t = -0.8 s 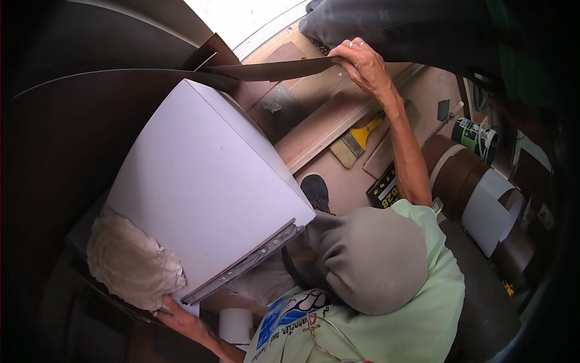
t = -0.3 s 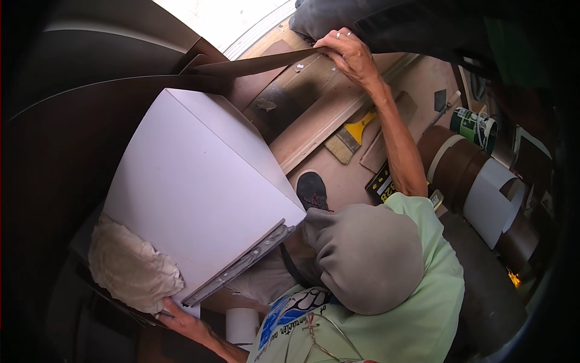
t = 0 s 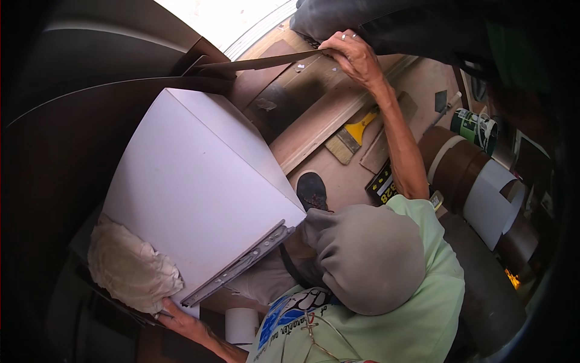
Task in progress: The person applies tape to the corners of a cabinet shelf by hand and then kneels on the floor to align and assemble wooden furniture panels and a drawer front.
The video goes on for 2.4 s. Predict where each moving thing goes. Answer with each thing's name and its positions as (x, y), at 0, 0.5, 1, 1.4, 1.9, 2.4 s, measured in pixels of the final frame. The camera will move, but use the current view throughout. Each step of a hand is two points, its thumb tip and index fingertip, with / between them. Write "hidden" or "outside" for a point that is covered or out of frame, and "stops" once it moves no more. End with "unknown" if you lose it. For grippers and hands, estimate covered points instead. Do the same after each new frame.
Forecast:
dark brown laminate sheet: (259, 64) (258, 66) (249, 67) (238, 56) (220, 68) (205, 71)
right hand: (331, 49)/(325, 44) (326, 53)/(322, 47) (315, 50)/(312, 42) (291, 33)/(287, 26) (235, 45)/(230, 41) (208, 73)/(203, 67)

